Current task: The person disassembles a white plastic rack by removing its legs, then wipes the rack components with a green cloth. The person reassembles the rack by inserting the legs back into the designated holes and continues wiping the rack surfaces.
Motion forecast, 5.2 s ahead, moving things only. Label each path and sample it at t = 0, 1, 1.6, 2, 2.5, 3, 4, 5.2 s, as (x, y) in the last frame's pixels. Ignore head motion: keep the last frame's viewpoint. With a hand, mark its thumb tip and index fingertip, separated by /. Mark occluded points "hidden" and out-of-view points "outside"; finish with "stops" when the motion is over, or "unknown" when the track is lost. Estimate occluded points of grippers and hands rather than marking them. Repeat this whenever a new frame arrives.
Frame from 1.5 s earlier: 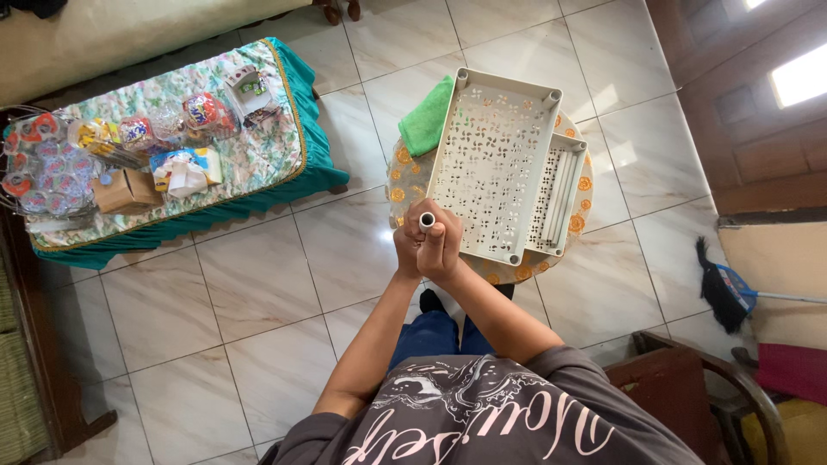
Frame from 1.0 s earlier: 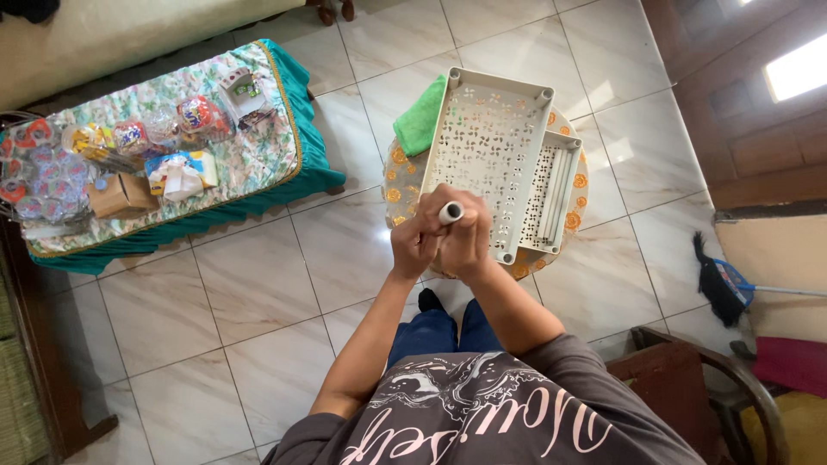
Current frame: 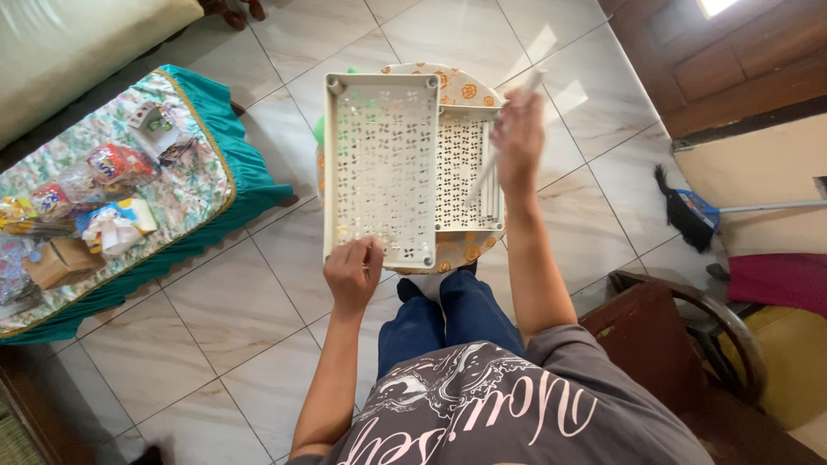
white perforated plastic tray: (381, 172) (404, 165) (407, 160) (407, 150) (404, 164) (418, 163) (404, 153) (413, 168)
white plastic rack leg: (504, 139) (482, 180) (497, 161) (485, 165) stops
left hand: (380, 243)/(375, 246) (396, 273)/(394, 261) (400, 265)/(397, 255) (389, 248)/(357, 213) (364, 257)/(362, 232) (374, 249)/(381, 236) (336, 179)/(345, 179) (361, 100)/(365, 84)
right hand: (522, 104)/(506, 108) (477, 155)/(490, 151) (488, 138)/(494, 137) (442, 200)/(461, 182) (379, 267)/(383, 255) (382, 254)/(383, 242) (361, 241)/(375, 213) (350, 74)/(362, 81)

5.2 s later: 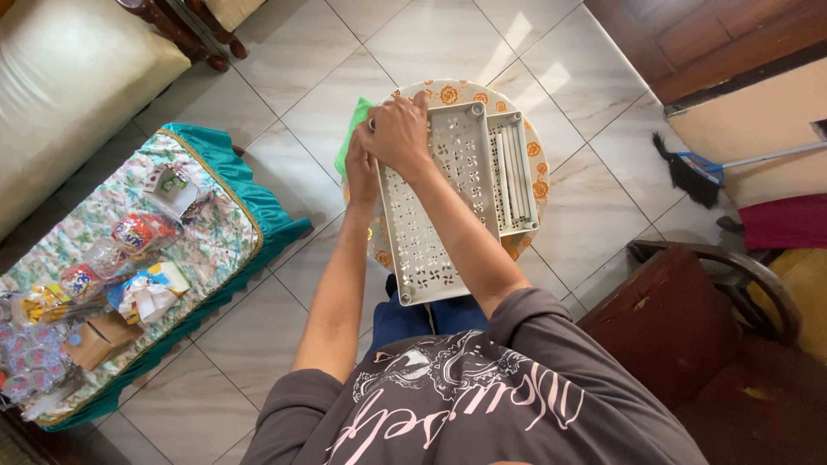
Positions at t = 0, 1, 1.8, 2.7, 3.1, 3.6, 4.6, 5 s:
white perforated plastic tray: (437, 201) (430, 204) (425, 208) (499, 172) (544, 159) (512, 168) stops
left hand: (372, 141)/(373, 124) (392, 220)/(377, 206) (380, 222)/(376, 211) (441, 203)/(432, 183) (485, 219)/(480, 211) (521, 247)/(516, 239) (530, 254)/(526, 248) (523, 255)/(520, 244)
right hand: (361, 124)/(373, 127) (393, 147)/(405, 120) (477, 205)/(477, 191) (547, 178)/(541, 163) (582, 167)/(574, 157) (540, 169)/(539, 162) (532, 174)/(542, 167) (545, 171)/(557, 165)

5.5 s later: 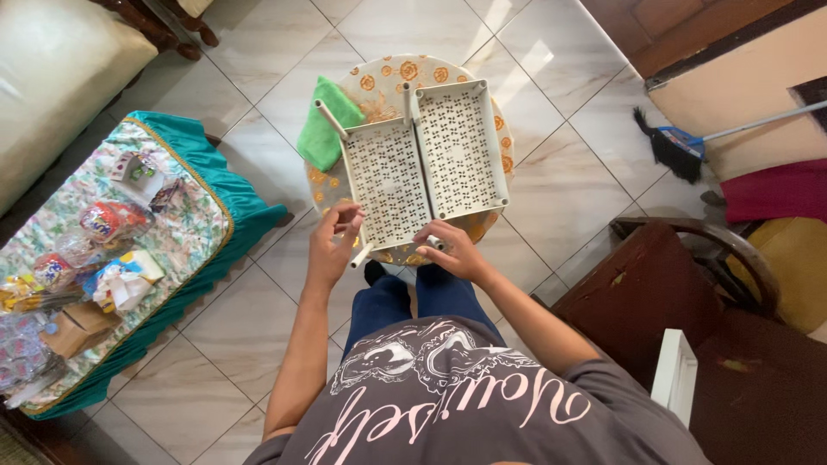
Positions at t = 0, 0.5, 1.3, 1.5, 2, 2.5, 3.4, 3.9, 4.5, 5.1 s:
white perforated plastic base tray: (388, 183) (390, 185) (373, 176) (374, 174) (366, 166) (363, 164) stops
white plastic rack leg: (434, 240) (450, 238) (425, 226) (427, 227) (419, 225) stops
white plastic rack leg: (362, 254) (369, 255) (357, 246) (356, 248) (344, 243) (346, 240) (352, 244) stops
left hand: (362, 220)/(361, 209) (391, 249)/(391, 244) (373, 234)/(372, 236) (375, 236)/(374, 240) (363, 237)/(356, 243) (387, 245)/(388, 236) (413, 214)/(417, 205) (409, 217)/(410, 215) (410, 219)/(417, 203) (405, 217)/(412, 209)
right hand: (421, 247)/(422, 240) (436, 221)/(430, 235) (419, 204)/(417, 229) (420, 207)/(419, 231) (411, 207)/(412, 231) (412, 195)/(410, 216) (416, 192)/(408, 217) (408, 197)/(409, 222) (421, 192)/(408, 212) (403, 198)/(411, 225)

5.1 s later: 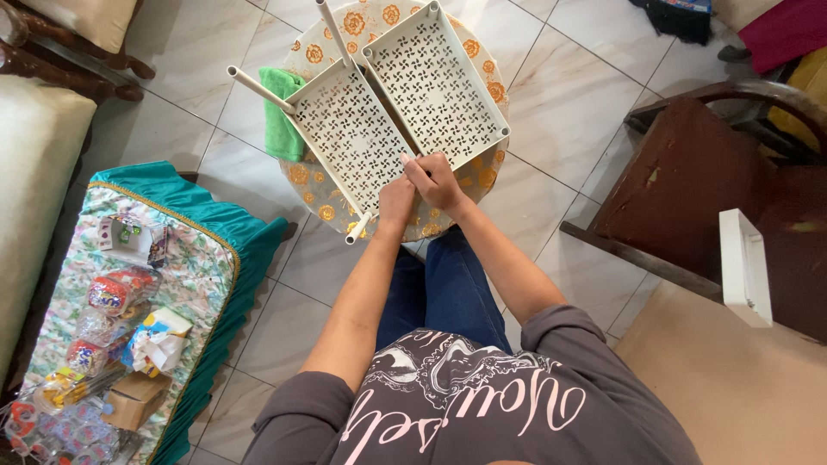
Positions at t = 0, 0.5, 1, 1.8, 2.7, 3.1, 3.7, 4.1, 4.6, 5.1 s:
white perforated plastic base tray: (351, 139) (351, 133) (367, 131) (381, 137) (385, 134) (390, 135) (390, 135) (390, 135) (400, 130) (399, 131)
white plastic rack leg: (428, 176) (447, 144) (455, 102) (439, 94) (444, 109) (436, 108) (443, 103) stops
white plastic rack leg: (359, 229) (359, 229) (359, 229) (359, 229) (359, 229) (359, 229) (388, 228) (407, 227) (411, 221) (413, 223)
left hand: (414, 182)/(418, 171) (419, 180)/(419, 160) (449, 141)/(448, 126) (457, 161)/(450, 157) (465, 163)/(459, 159) (463, 158)/(456, 153) (426, 154)/(417, 141) (375, 207)/(376, 185) (403, 215)/(402, 196) (404, 213)/(402, 194)
right hand: (405, 160)/(423, 185) (424, 120)/(434, 156) (431, 88)/(440, 111) (439, 118)/(452, 110) (438, 113)/(451, 107) (435, 111)/(445, 108) (404, 229)/(389, 198) (393, 228)/(397, 224) (390, 209)/(397, 218) (390, 216)/(404, 227)

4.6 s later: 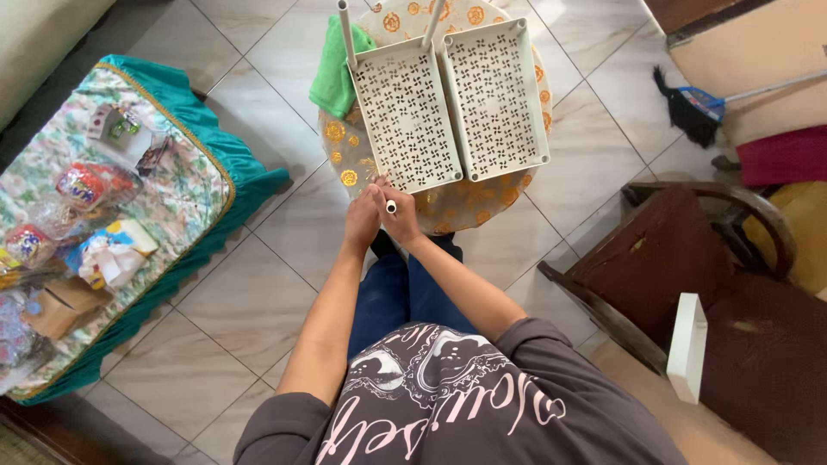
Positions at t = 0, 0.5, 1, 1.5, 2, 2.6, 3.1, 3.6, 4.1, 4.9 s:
white plastic rack leg: (390, 205) (392, 208) (386, 210) (390, 205) (397, 205) (409, 183) (479, 97) (477, 79) (470, 91) (477, 90)
left hand: (383, 199)/(388, 181) (386, 198)/(389, 179) (385, 201)/(387, 173) (385, 195)/(387, 171) (385, 195)/(387, 174) (387, 195)/(388, 185) (426, 176)/(429, 154) (441, 182)/(442, 165) (441, 181)/(443, 166) (438, 123)/(426, 88)
right hand: (374, 188)/(377, 200) (371, 195)/(381, 210) (370, 213)/(384, 217) (373, 196)/(383, 205) (377, 204)/(388, 210) (386, 186)/(398, 196) (459, 99)/(459, 84) (473, 85)/(476, 84) (463, 98)/(472, 88) (447, 44)/(464, 32)

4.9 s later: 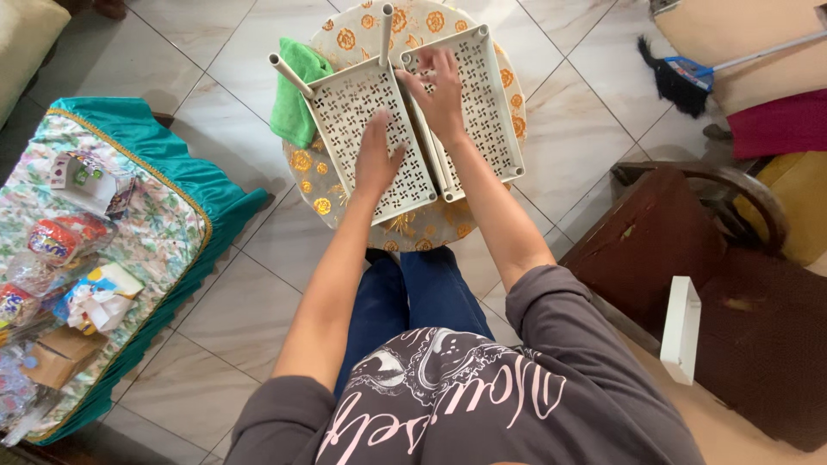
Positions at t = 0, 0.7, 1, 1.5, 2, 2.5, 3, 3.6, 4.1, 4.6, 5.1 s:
white perforated plastic base tray: (371, 138) (366, 143) (364, 135) (361, 137) (365, 140) (359, 129) (359, 129) (359, 129) (359, 129) (340, 114) (339, 117)
white plastic rack leg: (386, 35) (390, 37) (385, 36) (389, 38) outside (445, 87) (438, 114) (428, 118) (421, 107) stops
left hand: (403, 146)/(387, 113) (393, 89)/(374, 58) (396, 85)/(377, 52) (394, 86)/(373, 49) (402, 89)/(377, 53) (419, 110)/(400, 73) (425, 121)/(405, 81) (421, 120)/(401, 81) (332, 101)/(319, 85) (300, 98)/(266, 78) (293, 76)/(259, 45)
right hand: (402, 71)/(418, 56) (369, 18)/(375, 29) outside/(368, 31) outside/(374, 39) outside (437, 62)/(440, 44) (429, 87)/(438, 80) (423, 92)/(431, 87) (346, 71)/(348, 57) (232, 38)/outside (222, 26)/(229, 8)

